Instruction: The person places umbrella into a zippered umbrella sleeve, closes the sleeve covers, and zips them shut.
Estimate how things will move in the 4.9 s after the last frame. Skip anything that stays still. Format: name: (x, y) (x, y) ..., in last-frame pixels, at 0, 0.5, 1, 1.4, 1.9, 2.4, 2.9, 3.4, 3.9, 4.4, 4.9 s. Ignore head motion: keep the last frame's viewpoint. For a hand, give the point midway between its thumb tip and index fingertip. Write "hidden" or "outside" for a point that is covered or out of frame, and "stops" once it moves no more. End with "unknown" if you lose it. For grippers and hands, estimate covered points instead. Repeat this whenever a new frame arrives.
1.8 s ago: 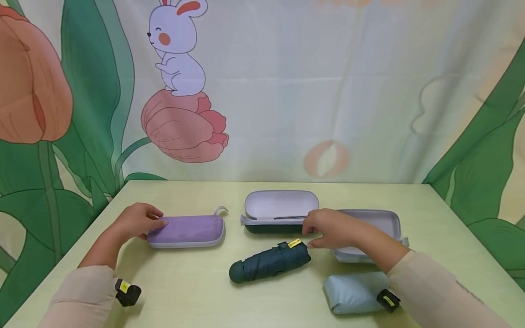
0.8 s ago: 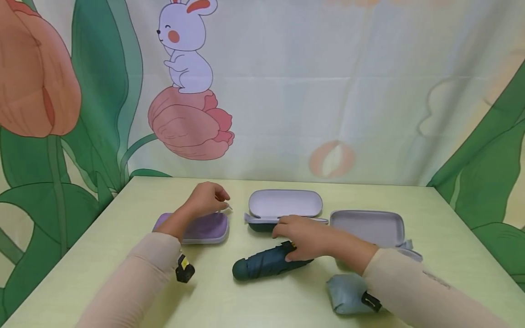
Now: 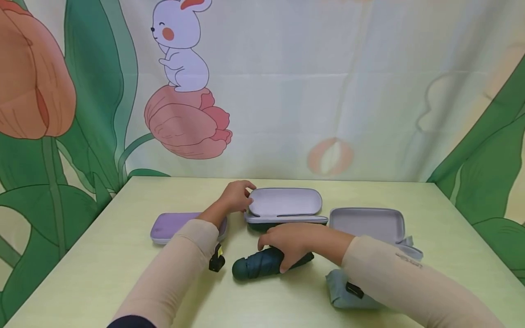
dark green folded umbrella: (272, 261) (278, 263) (286, 251) (296, 231) (291, 219) (285, 227) (285, 227) (286, 230) (286, 230) (286, 230) hidden
dark green zippered umbrella case: (285, 211) (285, 212) (285, 213) (285, 213) (285, 213) (285, 214) (285, 216) (285, 217) (285, 220) (286, 223) (287, 229)
left hand: (249, 192) (249, 194) (248, 193) (248, 193) (247, 193) (246, 191) (246, 191) (248, 193) (248, 198) (252, 214) (253, 221)
right hand: (264, 250) (269, 251) (277, 242) (284, 224) (280, 212) (275, 219) (277, 218) (291, 200) (302, 189) (304, 208) (306, 217)

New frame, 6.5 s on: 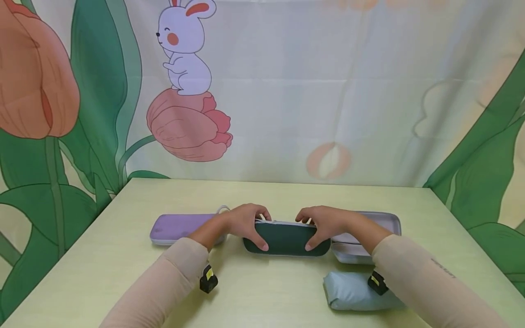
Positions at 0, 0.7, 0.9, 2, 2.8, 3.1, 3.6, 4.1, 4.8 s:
dark green zippered umbrella case: (287, 238) (280, 230) (279, 229) (276, 208) (275, 215) (278, 220) (276, 226) (273, 224) (259, 209)
left hand: (263, 227) (258, 215) (257, 211) (257, 185) (258, 192) (260, 196) (261, 199) (257, 196) (240, 187)
right hand: (291, 225) (286, 230) (284, 231) (274, 214) (281, 195) (282, 194) (282, 201) (282, 206) (281, 212)

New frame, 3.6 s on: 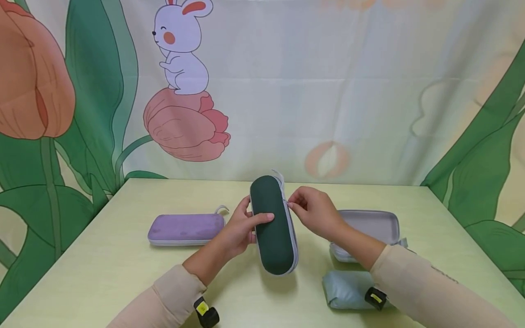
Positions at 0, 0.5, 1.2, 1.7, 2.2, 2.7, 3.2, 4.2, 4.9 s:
dark green zippered umbrella case: (274, 225) (271, 223) (257, 208) (253, 205) (251, 203) (252, 203) (257, 204) (257, 203) (266, 202)
left hand: (260, 198) (255, 196) (238, 187) (233, 185) (230, 186) (231, 185) (226, 182) (229, 185) (236, 189)
right hand: (280, 201) (280, 206) (279, 212) (281, 213) (284, 215) (284, 216) (294, 207) stops

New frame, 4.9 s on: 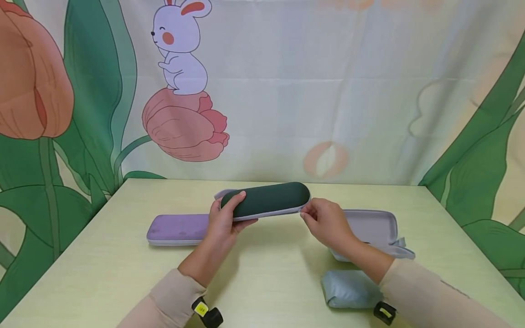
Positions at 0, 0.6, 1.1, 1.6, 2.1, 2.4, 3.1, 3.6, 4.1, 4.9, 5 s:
dark green zippered umbrella case: (265, 201) (280, 203) (286, 212) (286, 218) (288, 232) (287, 239) (273, 223) (265, 218) (265, 216) (264, 213) (263, 210)
left hand: (235, 189) (242, 193) (261, 206) (261, 204) (264, 206) (262, 203) (247, 194) (239, 193) (234, 193) (231, 190) (229, 190)
right hand: (293, 209) (298, 206) (303, 198) (300, 197) (292, 203) (287, 206) (285, 210) (285, 212) (290, 209) (299, 208) (300, 209)

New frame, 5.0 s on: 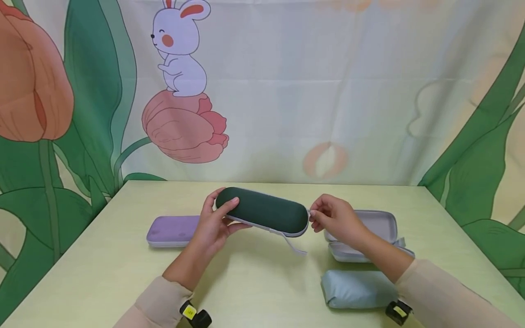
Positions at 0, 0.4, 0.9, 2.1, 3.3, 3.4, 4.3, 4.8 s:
dark green zippered umbrella case: (262, 211) (261, 206) (262, 202) (267, 219) (277, 225) stops
left hand: (229, 191) (226, 190) (227, 193) (237, 201) (248, 212) (249, 214) (295, 209) (320, 204)
right hand: (300, 209) (302, 211) (299, 214) (314, 229) (335, 240) (336, 243) (341, 268) (340, 275)

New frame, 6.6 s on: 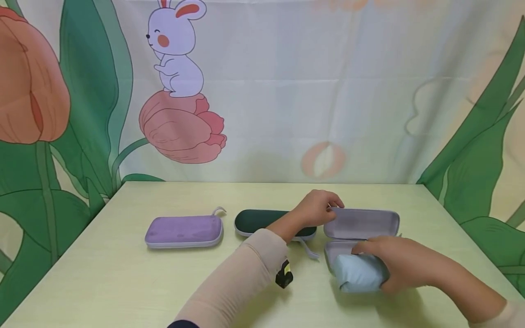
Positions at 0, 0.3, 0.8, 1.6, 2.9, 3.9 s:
light blue folded umbrella: (378, 272) (375, 256) (366, 253) (366, 254) (366, 259) hidden
light blue zippered umbrella case: (364, 240) (363, 239) (363, 239) (364, 240) (367, 250) (371, 254)
left hand: (323, 205) (322, 205) (321, 204) (324, 205) (331, 229) (333, 249)
right hand: (351, 258) (349, 246) (341, 241) (339, 243) (373, 228) (374, 248)

